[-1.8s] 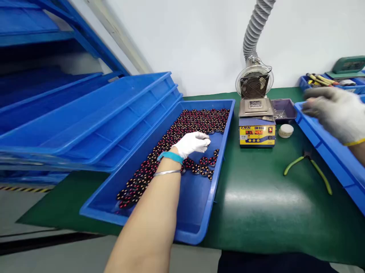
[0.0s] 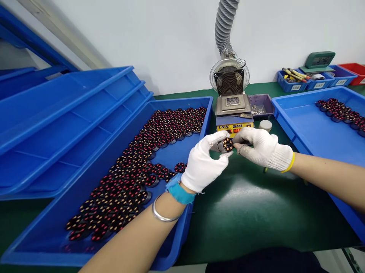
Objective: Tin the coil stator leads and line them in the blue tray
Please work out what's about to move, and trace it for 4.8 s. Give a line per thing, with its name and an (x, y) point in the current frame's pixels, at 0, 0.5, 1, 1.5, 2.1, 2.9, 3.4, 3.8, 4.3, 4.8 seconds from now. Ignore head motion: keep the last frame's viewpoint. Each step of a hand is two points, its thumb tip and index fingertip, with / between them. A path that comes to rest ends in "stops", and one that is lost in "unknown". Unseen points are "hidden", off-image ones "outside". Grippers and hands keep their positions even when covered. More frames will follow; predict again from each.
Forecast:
black coil stator with copper windings: (227, 145) (230, 147) (235, 140) (234, 141) (233, 142) (234, 86) (232, 94) (231, 91) (224, 133) (229, 119)
left hand: (227, 153)/(226, 134) (233, 157)/(229, 127) (231, 157)/(226, 157) (237, 159)/(223, 155) (225, 140)/(218, 154) (242, 174)/(235, 176) (242, 175)/(235, 176) (242, 164)/(238, 161) (228, 143)/(225, 145) (230, 143)/(229, 145)
right hand: (238, 147)/(234, 144) (235, 151)/(226, 135) (239, 143)/(234, 128) (236, 144)/(233, 130) (232, 145)/(229, 132) (236, 90)/(235, 82) (236, 95)/(232, 88) (232, 91)/(232, 85) (220, 140)/(218, 130) (229, 120)/(226, 112)

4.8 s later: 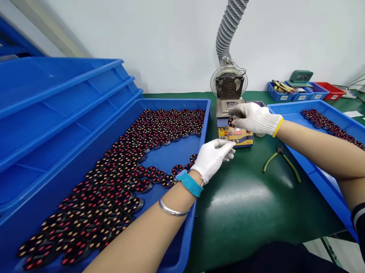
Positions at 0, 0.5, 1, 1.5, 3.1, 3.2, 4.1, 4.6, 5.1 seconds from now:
black coil stator with copper windings: (232, 121) (237, 105) (241, 92) (243, 95) hidden hidden hidden hidden hidden
black coil stator with copper windings: hidden hidden hidden hidden hidden hidden hidden (242, 152) (234, 146)
left hand: (235, 143)/(233, 146) (239, 146)/(235, 150) (240, 148)/(236, 153) (242, 150)/(237, 155) unknown
right hand: (233, 122)/(229, 115) (237, 98)/(237, 95) (241, 95)/(242, 89) (244, 98)/(243, 96) unknown

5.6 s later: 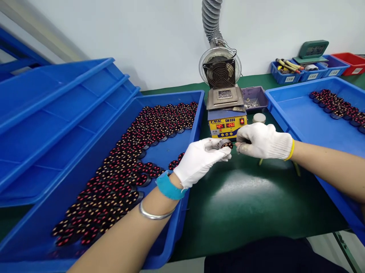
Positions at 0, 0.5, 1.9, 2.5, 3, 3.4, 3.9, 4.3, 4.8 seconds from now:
black coil stator with copper windings: (226, 145) (223, 143) (229, 139) (229, 135) (237, 111) (225, 81) (222, 87) (223, 81) (224, 85)
left hand: (232, 149)/(227, 144) (230, 148)/(226, 144) (243, 156)/(234, 158) (217, 136)/(217, 146) (238, 158)/(227, 169) (238, 168)/(230, 173) (238, 170)/(231, 172) (238, 171)/(232, 172) (237, 162)/(233, 161)
right hand: (239, 145)/(242, 144) (240, 139)/(239, 139) (228, 140)/(229, 137) (229, 136)/(230, 132) (237, 111)/(237, 108) (224, 83)/(227, 79) (225, 90)/(225, 83) (222, 81)/(226, 78) (224, 86)/(227, 83)

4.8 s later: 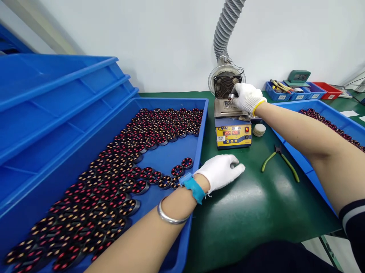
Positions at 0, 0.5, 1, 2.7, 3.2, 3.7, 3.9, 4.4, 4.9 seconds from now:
black coil stator with copper windings: (232, 97) (227, 134) (234, 107) hidden hidden hidden hidden hidden hidden
black coil stator with copper windings: hidden hidden hidden hidden hidden hidden hidden (238, 152) (230, 150)
left hand: (246, 166)/(239, 166) (227, 138)/(224, 134) (235, 146)/(234, 148) unknown
right hand: (232, 98)/(234, 96) (224, 136)/(223, 128) (233, 108)/(234, 103) (309, 123)/(310, 122) (320, 131)/(325, 129) unknown

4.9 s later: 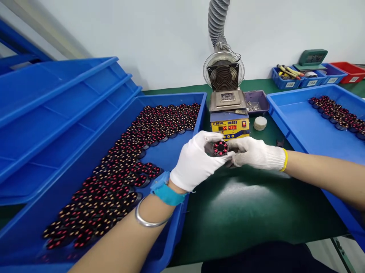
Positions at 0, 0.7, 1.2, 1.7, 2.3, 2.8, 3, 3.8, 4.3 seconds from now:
black coil stator with copper windings: (220, 148) (225, 149) (228, 140) (228, 138) (233, 86) (225, 91) (224, 92) (218, 128) (221, 98)
left hand: (231, 152)/(220, 139) (225, 152)/(228, 138) (230, 148)/(220, 151) (228, 141)/(222, 152) (237, 165)/(228, 171) (237, 167)/(230, 172) (237, 168)/(230, 173) (217, 136)/(215, 132) (223, 136)/(222, 138)
right hand: (234, 163)/(218, 154) (227, 152)/(228, 149) (231, 144)/(232, 140) (230, 140)/(232, 138) (234, 89)/(237, 86) (228, 93)/(229, 87) (227, 94)/(228, 88) (215, 133)/(212, 119) (221, 101)/(219, 96)

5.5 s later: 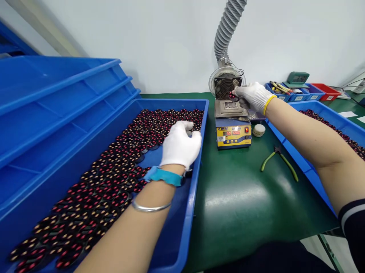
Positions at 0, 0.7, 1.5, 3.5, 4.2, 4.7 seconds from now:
black coil stator with copper windings: (233, 94) (229, 137) (229, 97) hidden hidden hidden
black coil stator with copper windings: hidden hidden hidden (203, 130) (232, 148) (230, 151)
left hand: (200, 134)/(196, 129) (240, 146)/(231, 149) (237, 169)/(233, 163) (198, 125)/(206, 124) (239, 150)/(229, 134) (227, 155)/(224, 129)
right hand: (234, 89)/(238, 95) (229, 135)/(226, 130) (230, 95)/(230, 91) (273, 136)/(270, 124) (235, 153)/(226, 141) (232, 153)/(226, 147)

